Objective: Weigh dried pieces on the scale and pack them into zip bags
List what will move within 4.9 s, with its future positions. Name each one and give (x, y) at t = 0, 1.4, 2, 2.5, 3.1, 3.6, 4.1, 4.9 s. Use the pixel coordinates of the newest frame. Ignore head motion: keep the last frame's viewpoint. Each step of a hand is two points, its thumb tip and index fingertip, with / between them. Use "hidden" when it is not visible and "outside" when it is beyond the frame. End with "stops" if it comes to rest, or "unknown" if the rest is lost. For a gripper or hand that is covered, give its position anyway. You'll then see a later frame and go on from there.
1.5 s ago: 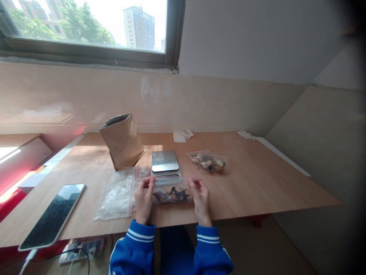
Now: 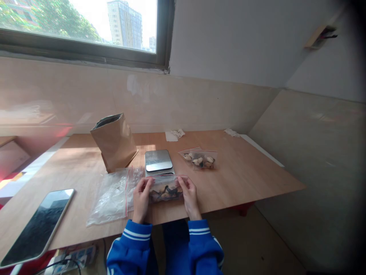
left hand: (152, 180)/(154, 180) (149, 182)/(152, 183) (153, 184)/(153, 182) (156, 185)/(156, 183) (157, 185)/(158, 185) (162, 187)/(162, 185) (161, 187)/(161, 187) (164, 189)/(164, 188)
right hand: (180, 179)/(177, 178) (180, 181)/(176, 180) (178, 181)/(175, 179) (177, 182)/(174, 178) (173, 183)/(171, 183) (172, 186)/(169, 182) (170, 186)/(168, 185) (168, 188)/(166, 187)

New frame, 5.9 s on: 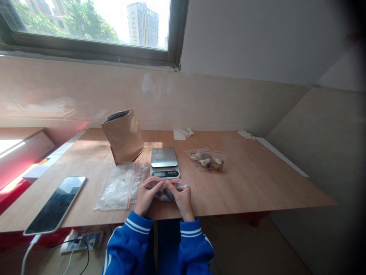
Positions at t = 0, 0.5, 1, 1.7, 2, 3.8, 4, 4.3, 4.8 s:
clear zip bag filled with dried pieces: (165, 192) (166, 191) (167, 190) (215, 172) (217, 174) stops
brown paper pouch with red label: (124, 138) (124, 138) (124, 138) (124, 138) (124, 138) (141, 165) (139, 164) (138, 163) (136, 152)
handful of brown dried pieces: hidden hidden hidden hidden hidden hidden hidden (151, 167) (169, 141)
right hand: (168, 182)/(166, 183) (171, 181)/(168, 183) (187, 180)/(173, 184) (230, 153)/(224, 159) (228, 153)/(235, 152) (135, 166)/(134, 160) (146, 175)/(139, 173) (147, 172)/(136, 171) (163, 139)/(167, 133)

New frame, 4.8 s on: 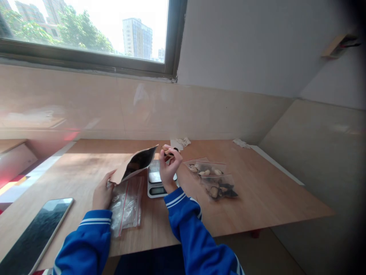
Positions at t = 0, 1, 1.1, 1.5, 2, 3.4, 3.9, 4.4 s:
brown paper pouch with red label: (133, 166) (126, 157) (126, 157) (127, 157) (128, 157) (137, 174) (135, 172) (133, 171)
handful of brown dried pieces: (170, 155) (165, 163) (159, 168) (161, 171) (165, 168) stops
left hand: (114, 183)/(116, 172) (119, 180)/(115, 180) (119, 180)/(115, 180) (119, 180)/(115, 180) (119, 180)/(115, 179) (117, 184)/(118, 174) stops
right hand: (164, 153)/(167, 146) (161, 165)/(163, 154) (155, 173)/(156, 161) (165, 167)/(163, 158) (171, 160)/(169, 156) unknown

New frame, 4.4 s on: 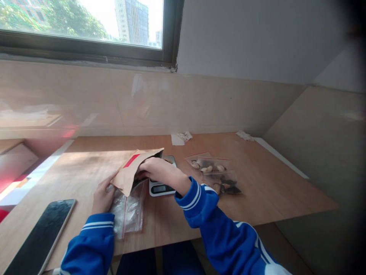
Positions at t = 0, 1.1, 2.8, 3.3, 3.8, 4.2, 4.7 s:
brown paper pouch with red label: (133, 170) (131, 158) (132, 163) (138, 175) (136, 173) (137, 166) (121, 153)
small bunch of brown dried pieces: (140, 176) (171, 169) hidden hidden hidden hidden hidden
dark dried piece: hidden hidden hidden hidden hidden (158, 167) (188, 175)
left hand: (117, 184)/(116, 172) (119, 182)/(118, 179) (119, 183)/(119, 173) (118, 185)/(119, 175) (119, 185)/(119, 174) (119, 184)/(118, 175) (121, 181)/(119, 181)
right hand: (141, 174)/(136, 178) (177, 175)/(175, 169) (138, 169)/(131, 172) unknown

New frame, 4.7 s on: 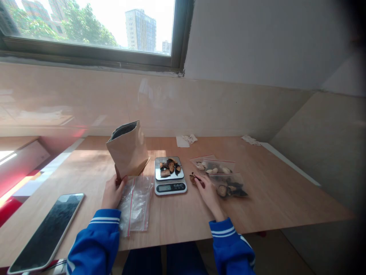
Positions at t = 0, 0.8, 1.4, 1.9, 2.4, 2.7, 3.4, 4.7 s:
clear zip bag with red seal: hidden hidden hidden (133, 202) (128, 212) (122, 212) (115, 211) (136, 190)
dark dried piece: (193, 176) (170, 173) hidden hidden hidden hidden hidden hidden
left hand: (128, 177)/(126, 178) (128, 177)/(126, 178) (109, 183)/(104, 180) (96, 182)/(101, 179) (123, 191)/(125, 195) (130, 202)/(134, 197) (128, 212)/(129, 208) (138, 203)/(137, 202)
right hand: (197, 178)/(194, 174) (176, 178)/(170, 172) (199, 183)/(195, 177) (198, 181)/(196, 177) (197, 181)/(194, 178) (198, 182)/(195, 179) (192, 187)/(183, 185) (147, 205)/(142, 204)

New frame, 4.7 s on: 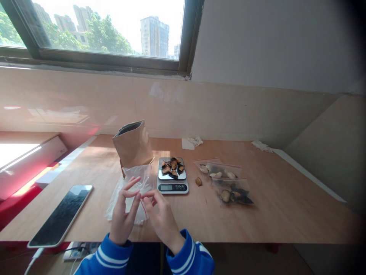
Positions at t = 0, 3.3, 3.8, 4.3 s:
clear zip bag with red seal: (137, 186) hidden (148, 179) (147, 180)
handful of brown dried pieces: (173, 168) (176, 160) (164, 162) (155, 162)
right hand: (146, 200)/(142, 199) (172, 160)/(174, 157) (166, 153)/(163, 154) (149, 161)/(149, 159)

